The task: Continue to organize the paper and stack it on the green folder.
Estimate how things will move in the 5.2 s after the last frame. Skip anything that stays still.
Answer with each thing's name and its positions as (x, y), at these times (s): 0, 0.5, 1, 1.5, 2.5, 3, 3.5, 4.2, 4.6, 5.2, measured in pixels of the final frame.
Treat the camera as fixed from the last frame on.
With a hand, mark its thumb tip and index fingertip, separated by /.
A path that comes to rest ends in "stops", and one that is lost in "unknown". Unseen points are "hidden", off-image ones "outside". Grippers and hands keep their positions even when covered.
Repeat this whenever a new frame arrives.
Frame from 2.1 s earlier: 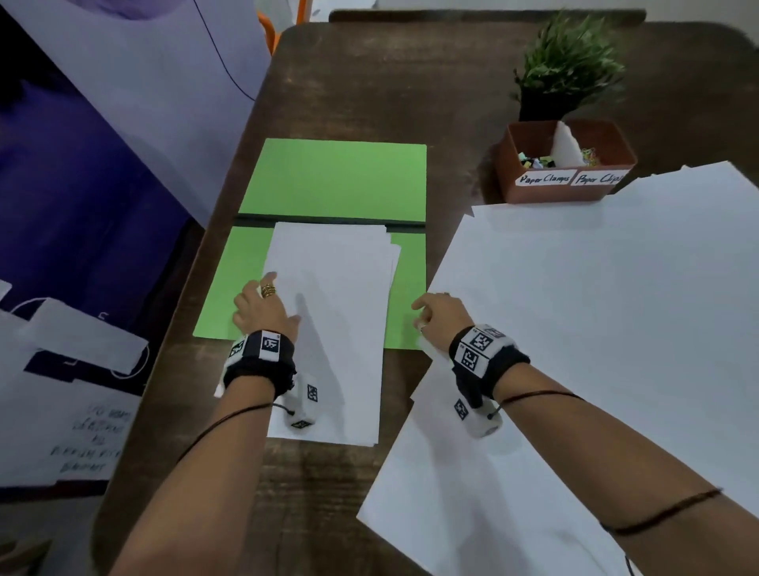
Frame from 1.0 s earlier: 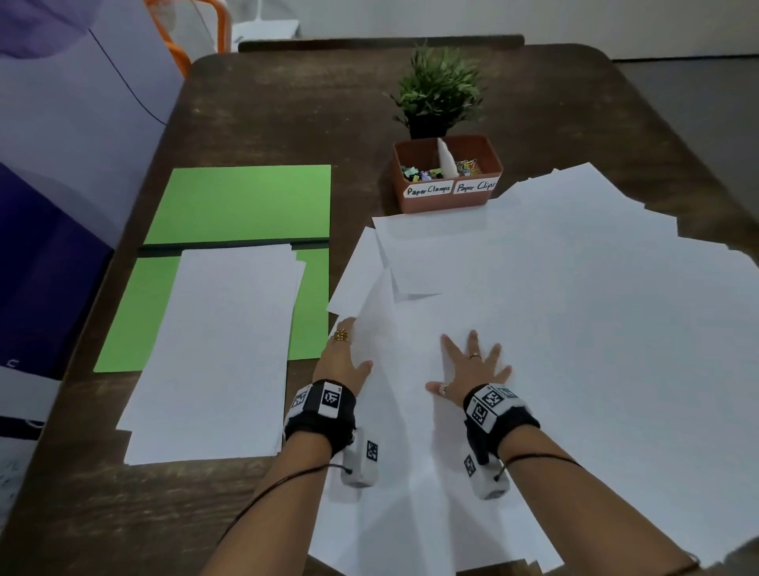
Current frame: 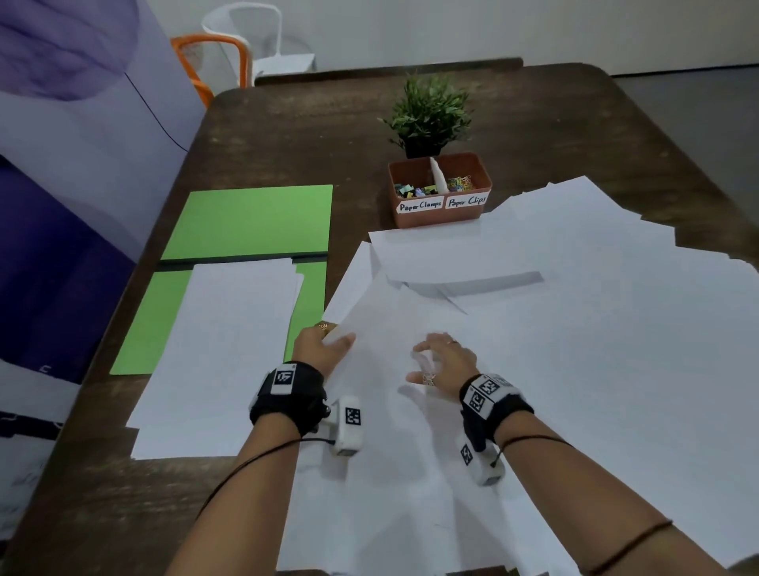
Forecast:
bunch of white paper sheets: (397, 386) (407, 415) (409, 415) (391, 392) (369, 423) (377, 421) (399, 430) (379, 398) (389, 421) (401, 407)
left hand: (353, 336)/(349, 338) (350, 377)/(342, 376) (357, 377)/(343, 362) (350, 365)/(338, 359) (309, 353)/(309, 364) (323, 370)/(311, 375) (355, 386)/(337, 379) (322, 351)/(317, 356) (300, 364)/(300, 370) (344, 379)/(324, 366)
right hand: (405, 376)/(416, 346) (392, 394)/(401, 346) (398, 374)/(399, 358) (383, 344)/(387, 322) (370, 358)/(361, 336) (408, 370)/(406, 324) (440, 400)/(445, 379) (411, 345)/(409, 333) (432, 390)/(433, 381) (446, 368)/(455, 360)

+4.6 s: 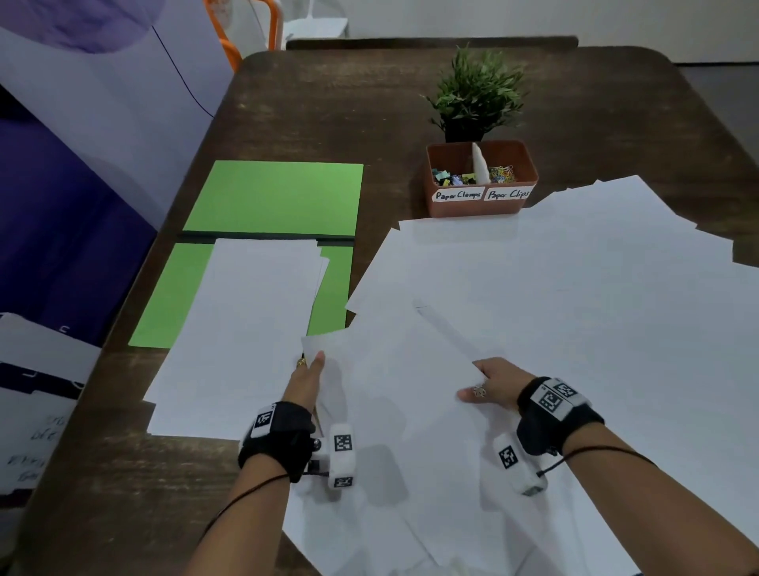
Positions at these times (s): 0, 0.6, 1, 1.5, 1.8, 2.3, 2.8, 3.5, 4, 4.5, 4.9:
bunch of white paper sheets: (409, 422) (422, 408) (425, 400) (426, 353) (426, 330) (465, 286) (441, 324) (429, 328) (418, 396) (438, 283) (440, 279)
left hand: (322, 354)/(320, 359) (366, 374)/(345, 357) (376, 369)/(356, 356) (382, 334)/(376, 336) (377, 285)/(367, 291) (344, 279)/(325, 269) (344, 279)/(351, 254) (342, 276)/(330, 299) (364, 361)/(344, 365) (370, 305)/(362, 298) (384, 278)/(372, 271)
right hand: (458, 395)/(458, 384) (472, 372)/(482, 363) (475, 372)/(484, 361) (468, 355)/(486, 330) (482, 307)/(489, 277) (534, 309)/(518, 284) (528, 301)/(524, 284) (509, 314)/(507, 315) (472, 384)/(477, 369) (510, 297)/(509, 273) (499, 288)/(499, 261)

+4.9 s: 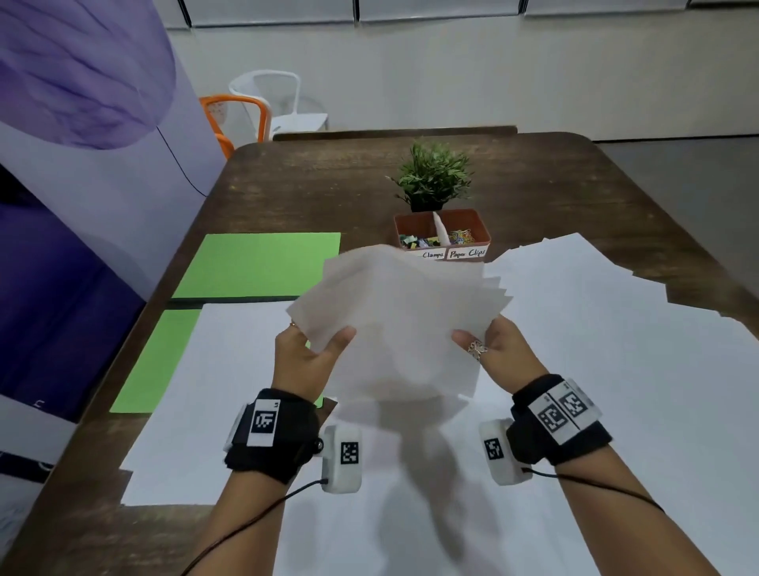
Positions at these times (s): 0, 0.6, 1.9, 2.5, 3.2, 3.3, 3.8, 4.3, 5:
bunch of white paper sheets: (401, 327) (402, 325) (393, 327) (397, 315) (401, 312) (401, 313) (354, 304) (293, 323) (388, 315)
left hand: (353, 328)/(341, 322) (335, 313)/(327, 313) (334, 322)/(318, 310) (336, 323)/(326, 314) (338, 319)/(332, 309) (338, 320)/(331, 309) (297, 336)/(290, 320) (242, 373)/(233, 359) (320, 301)/(309, 292)
right hand: (453, 332)/(452, 310) (448, 305)/(458, 284) (444, 328)/(453, 300) (439, 330)/(455, 303) (441, 332)/(450, 306) (440, 334)/(451, 303) (412, 327)/(414, 302) (361, 358)/(350, 346) (447, 317)/(448, 305)

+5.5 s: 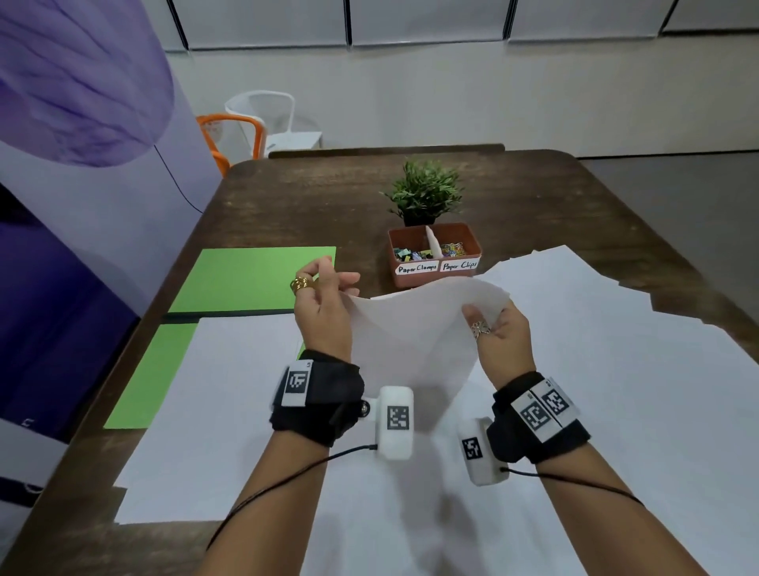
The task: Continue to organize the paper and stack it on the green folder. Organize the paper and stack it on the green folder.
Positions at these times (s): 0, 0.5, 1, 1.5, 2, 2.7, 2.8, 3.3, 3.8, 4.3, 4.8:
bunch of white paper sheets: (415, 344) (368, 343) (240, 394) (223, 407) stops
bunch of white paper sheets: hidden hidden hidden hidden (404, 367) (443, 359) (443, 350) (445, 355) (449, 373) (452, 372) (438, 371)
left hand: (321, 257)/(337, 261) (306, 352)/(291, 325) (178, 388)/(168, 376) (193, 406)/(151, 377) (362, 385)/(356, 369) (406, 340)/(383, 343) (415, 337)/(397, 346) (427, 358)/(403, 353) (430, 375)/(415, 376) (425, 367)/(411, 370) (409, 382)/(402, 384)
right hand: (467, 301)/(468, 289) (425, 275)/(427, 256) (279, 418)/(293, 396) (264, 429)/(290, 392) (427, 400)/(460, 366) (441, 419)/(459, 374) (439, 418)/(458, 374) (475, 395)/(480, 368) (485, 411)/(502, 391) (507, 411)/(544, 385) (477, 426)/(504, 390)

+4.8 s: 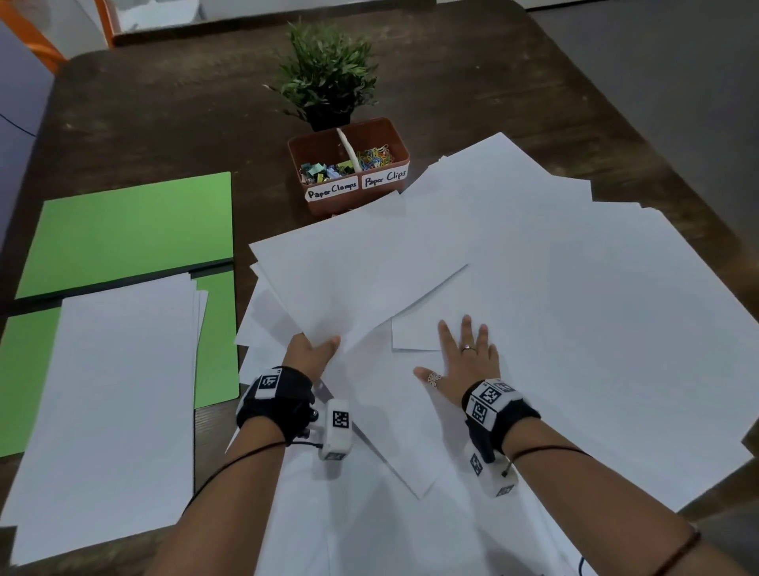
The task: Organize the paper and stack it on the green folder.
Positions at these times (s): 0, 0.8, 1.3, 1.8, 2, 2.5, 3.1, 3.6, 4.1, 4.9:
bunch of white paper sheets: (370, 315) (348, 359) (342, 367) (352, 376) (357, 378) (387, 371) (398, 355) (405, 343) (415, 320) (414, 310)
left hand: (337, 335)/(331, 335) (315, 352)/(301, 353) (288, 367)/(312, 368) (300, 364)/(311, 379) (302, 371)/(300, 384) (347, 399)/(332, 409) (346, 388)/(328, 370) (333, 332)/(309, 332) (388, 332)/(367, 281) (375, 315)/(334, 270)
right hand: (417, 369)/(444, 321) (396, 394)/(405, 349) (383, 389)/(394, 322) (379, 398)/(391, 345) (418, 403)/(466, 336) (445, 377)/(470, 329) (474, 362)/(479, 375) (466, 367)/(473, 365) (480, 352)/(466, 345) (474, 314)/(459, 320)

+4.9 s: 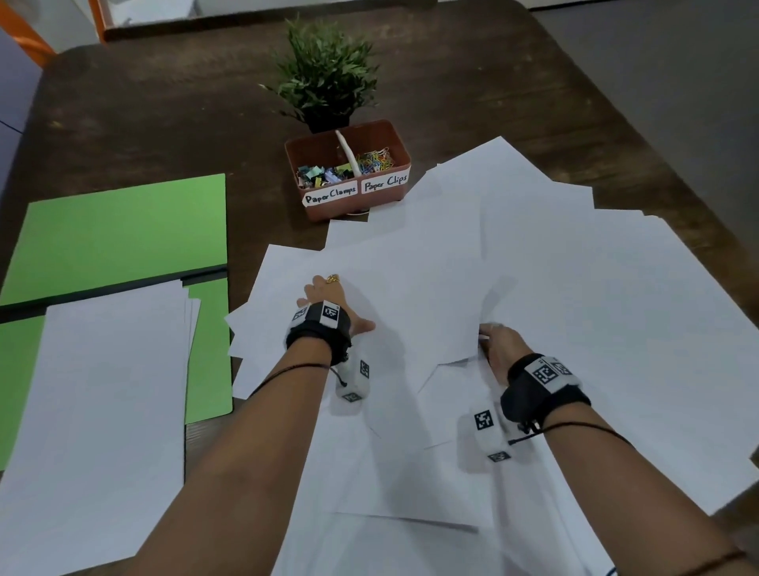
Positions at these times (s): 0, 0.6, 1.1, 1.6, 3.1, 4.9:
bunch of white paper sheets: (415, 321) (418, 317) (442, 314) (434, 312) (405, 321) (286, 283)
left hand: (374, 326)/(332, 278) (362, 285)/(353, 308) (336, 298)/(323, 285) (339, 279)/(296, 260) (310, 288)/(300, 287) unknown
right hand: (477, 326)/(461, 332) (450, 335)/(484, 322) (484, 347)/(493, 337) (481, 345)/(489, 334) (462, 334)/(468, 321) (391, 277)/(398, 259)

